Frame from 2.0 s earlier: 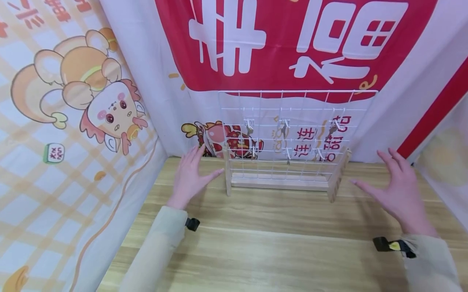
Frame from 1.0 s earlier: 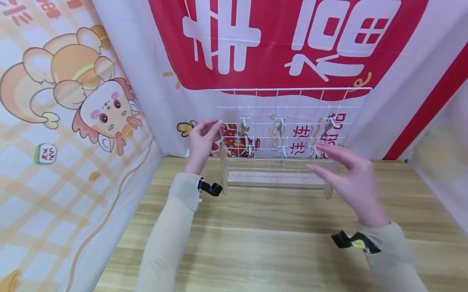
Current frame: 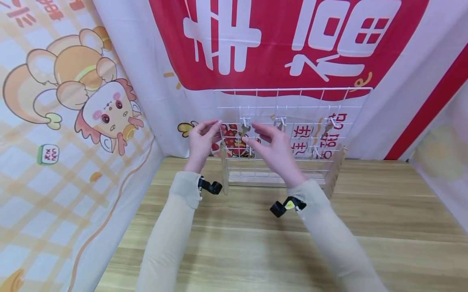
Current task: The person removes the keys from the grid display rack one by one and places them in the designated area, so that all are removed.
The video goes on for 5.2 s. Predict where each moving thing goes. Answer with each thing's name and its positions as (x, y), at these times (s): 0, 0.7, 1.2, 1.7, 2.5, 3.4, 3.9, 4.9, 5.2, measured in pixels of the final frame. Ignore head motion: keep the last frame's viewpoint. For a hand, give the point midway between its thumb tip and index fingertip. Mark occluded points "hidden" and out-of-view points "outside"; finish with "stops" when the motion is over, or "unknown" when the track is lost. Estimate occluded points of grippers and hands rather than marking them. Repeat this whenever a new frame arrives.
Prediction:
silver key: (246, 129) (246, 129) (244, 129) (247, 131) (257, 167) (249, 209) stops
right hand: (244, 132) (243, 123) (243, 123) (245, 124) (255, 160) (247, 201) (247, 203) (251, 198) (253, 185)

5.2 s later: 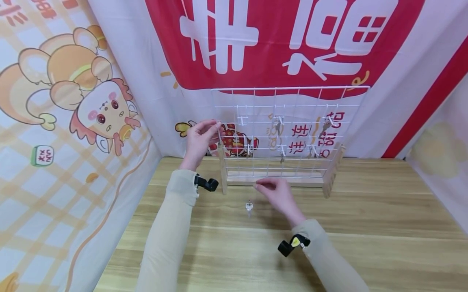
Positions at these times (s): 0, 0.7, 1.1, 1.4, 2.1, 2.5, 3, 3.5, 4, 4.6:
silver key: (279, 128) (279, 128) (279, 128) (280, 129) (278, 128) (280, 128) (281, 130) (282, 134) (284, 140) (280, 169)
right hand: (252, 184) (273, 150) (280, 130) (279, 124) (277, 121) (278, 120) (281, 122) (283, 124) (285, 131) (279, 162)

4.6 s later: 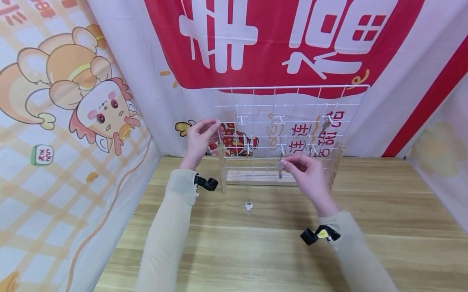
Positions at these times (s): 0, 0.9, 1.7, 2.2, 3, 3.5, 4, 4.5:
silver key: (280, 168) (265, 206) stops
right hand: (279, 161) (264, 199) (261, 201) (261, 202) (266, 196) (279, 180) (305, 163) (328, 141)

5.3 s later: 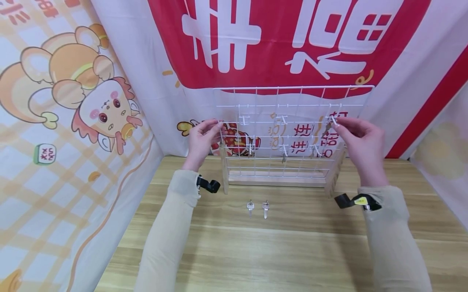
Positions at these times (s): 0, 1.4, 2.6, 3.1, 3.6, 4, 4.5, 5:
silver key: (329, 127) (333, 129) (340, 132) (340, 140) (326, 161) (318, 175) (310, 189) (301, 194)
right hand: (334, 119) (335, 121) (342, 123) (341, 130) (326, 152) (317, 166) (308, 180) (299, 184)

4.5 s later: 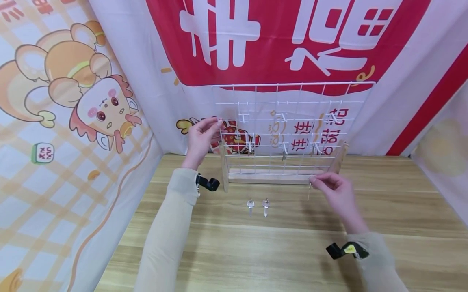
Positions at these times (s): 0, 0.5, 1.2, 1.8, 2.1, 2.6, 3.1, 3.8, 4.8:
silver key: (310, 187) (301, 192) (289, 202) (282, 207) stops
right hand: (308, 178) (299, 182) (282, 193) (275, 199) (275, 199) (275, 197) (276, 195) (284, 179) (258, 163)

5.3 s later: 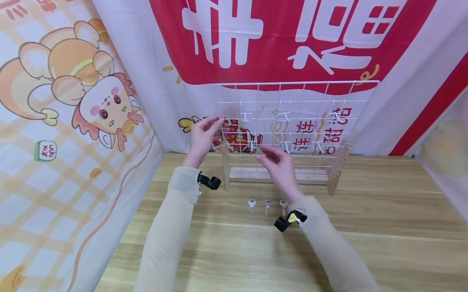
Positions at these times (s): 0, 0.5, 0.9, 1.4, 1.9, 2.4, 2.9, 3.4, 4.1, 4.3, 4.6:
silver key: (252, 149) (252, 149) (251, 150) (251, 151) (248, 153) (250, 153) (252, 155) (255, 157) (268, 170) (274, 174) (282, 182)
right hand: (254, 151) (251, 147) (250, 147) (248, 147) (248, 148) (249, 149) (250, 150) (253, 151) (267, 164) (273, 168) (280, 178)

